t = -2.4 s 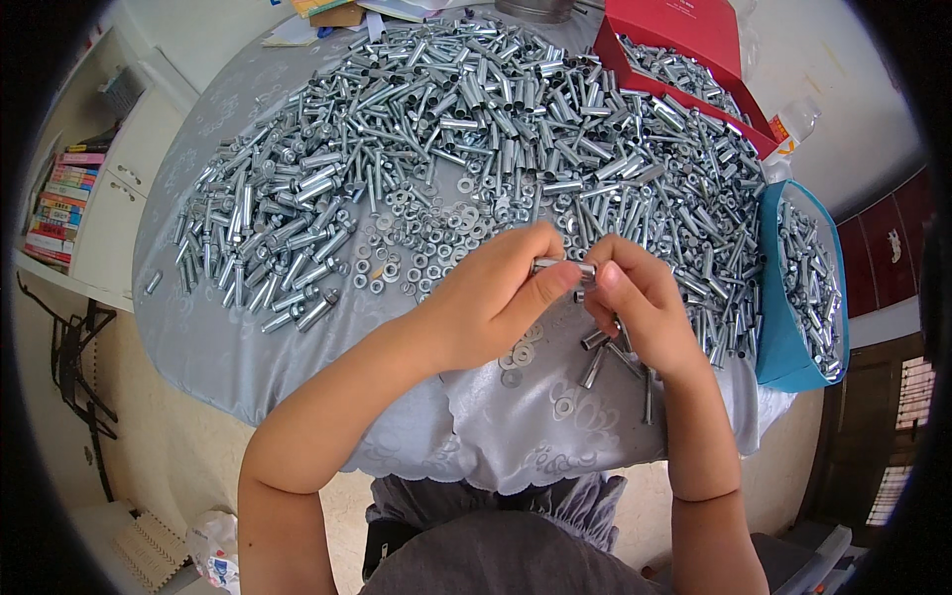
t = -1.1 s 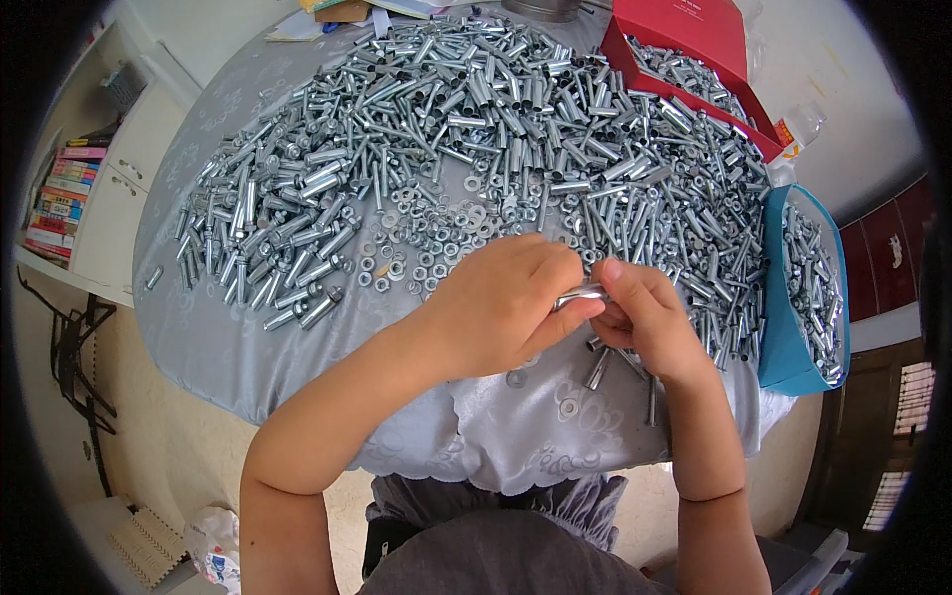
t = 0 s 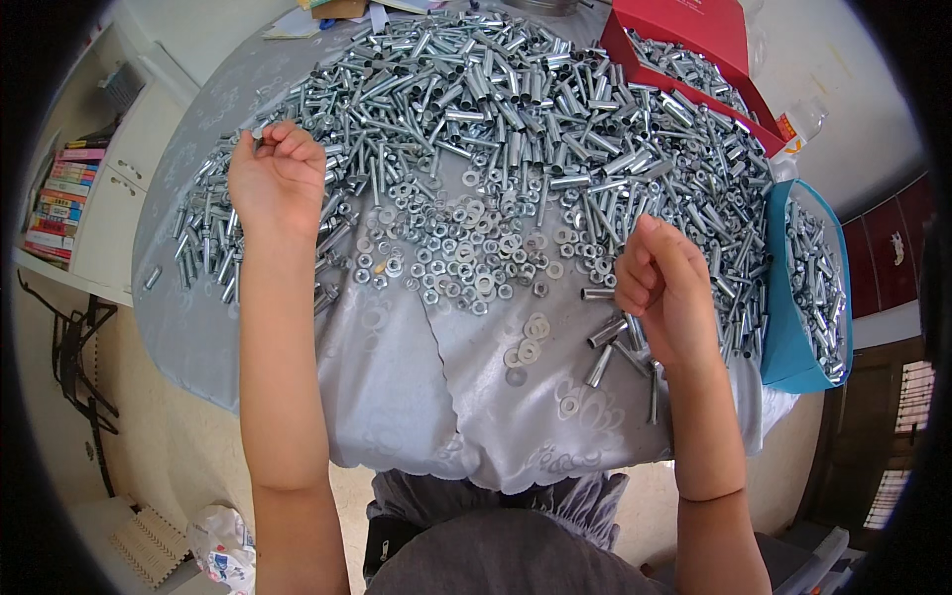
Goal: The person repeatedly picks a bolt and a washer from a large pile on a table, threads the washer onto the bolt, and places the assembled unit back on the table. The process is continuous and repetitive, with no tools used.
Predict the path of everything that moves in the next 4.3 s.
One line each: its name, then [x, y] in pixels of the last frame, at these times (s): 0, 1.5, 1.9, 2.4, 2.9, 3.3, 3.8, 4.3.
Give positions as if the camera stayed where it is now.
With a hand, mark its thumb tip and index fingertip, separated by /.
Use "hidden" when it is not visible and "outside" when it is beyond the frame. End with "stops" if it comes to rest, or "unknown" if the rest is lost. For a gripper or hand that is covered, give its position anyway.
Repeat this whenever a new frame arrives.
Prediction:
left hand: [252, 131]/[269, 136] [523, 233]/[535, 178] [519, 233]/[542, 183] [515, 229]/[529, 198] [526, 230]/[525, 202] [524, 222]/[527, 193] [489, 199]/[502, 175] [501, 203]/[502, 181]
right hand: [648, 218]/[648, 261] [619, 241]/[626, 220] [602, 251]/[610, 202] [597, 251]/[608, 185] [583, 249]/[628, 167] [569, 240]/[618, 156] [595, 218]/[627, 192] [647, 212]/[636, 193]

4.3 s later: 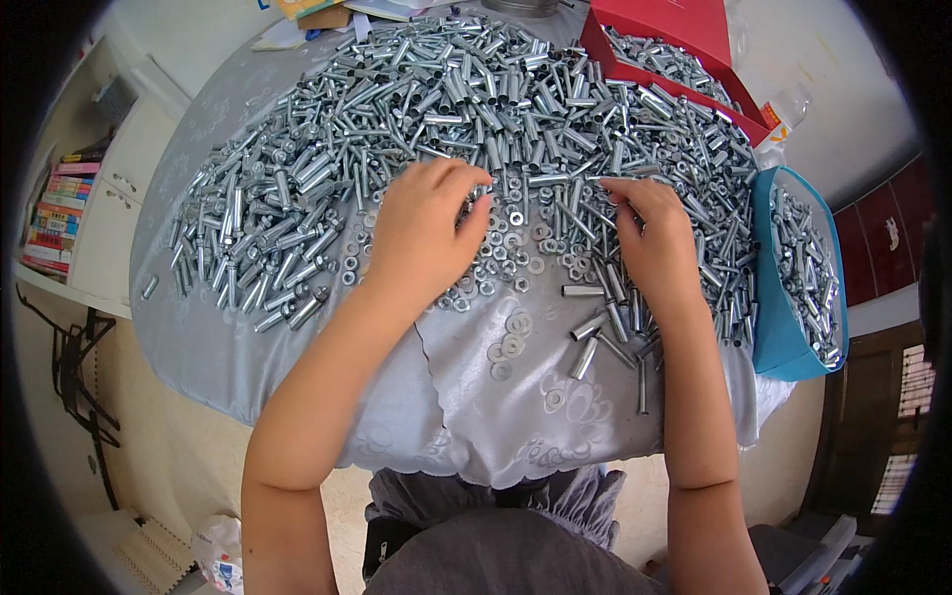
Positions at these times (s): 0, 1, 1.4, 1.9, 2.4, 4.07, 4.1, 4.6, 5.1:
thin silver threaded bolt: hidden [500, 203] [535, 221] [533, 234] [553, 248] [543, 254] [543, 253] [525, 248] hidden
silver metal sleeve tube: hidden [574, 194] [568, 206] [575, 240] [584, 253] [523, 251] [521, 248] [505, 247] hidden
left hand: [480, 203]/[480, 181] [490, 207]/[480, 197] [518, 227]/[510, 219] [531, 235]/[519, 236] [537, 228]/[529, 224] [527, 204]/[556, 253] [525, 202]/[554, 252] [554, 249]/[546, 259] [483, 178]/[485, 195]
right hand: [626, 205]/[615, 187] [586, 224]/[586, 177] [574, 239]/[580, 189] [567, 253]/[572, 215] [565, 264]/[568, 239] [558, 274]/[570, 245] [555, 274]/[568, 245] [564, 264]/[574, 243] [544, 323]/[549, 309]

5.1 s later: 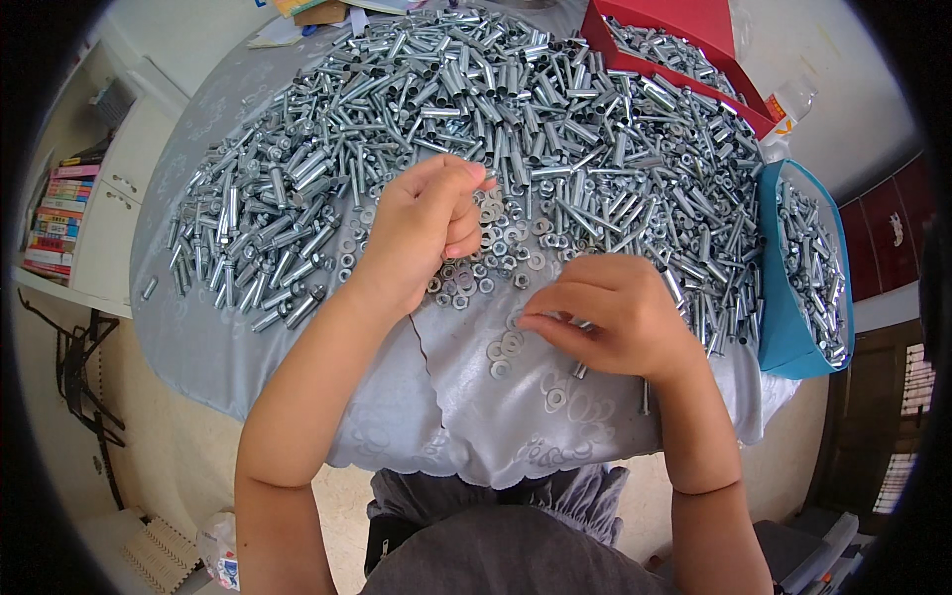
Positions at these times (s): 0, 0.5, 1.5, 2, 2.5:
flat silver washer: [516, 321] [517, 325] [551, 262] [557, 248] hidden
left hand: [480, 172]/[483, 190] [492, 187]/[493, 202] [537, 258]/[531, 270] [553, 251]/[531, 260] [560, 255]/[543, 263]
right hand: [545, 321]/[550, 306] [536, 328]/[532, 309] [555, 273]/[564, 244] [552, 266]/[562, 247] [556, 264]/[560, 239]

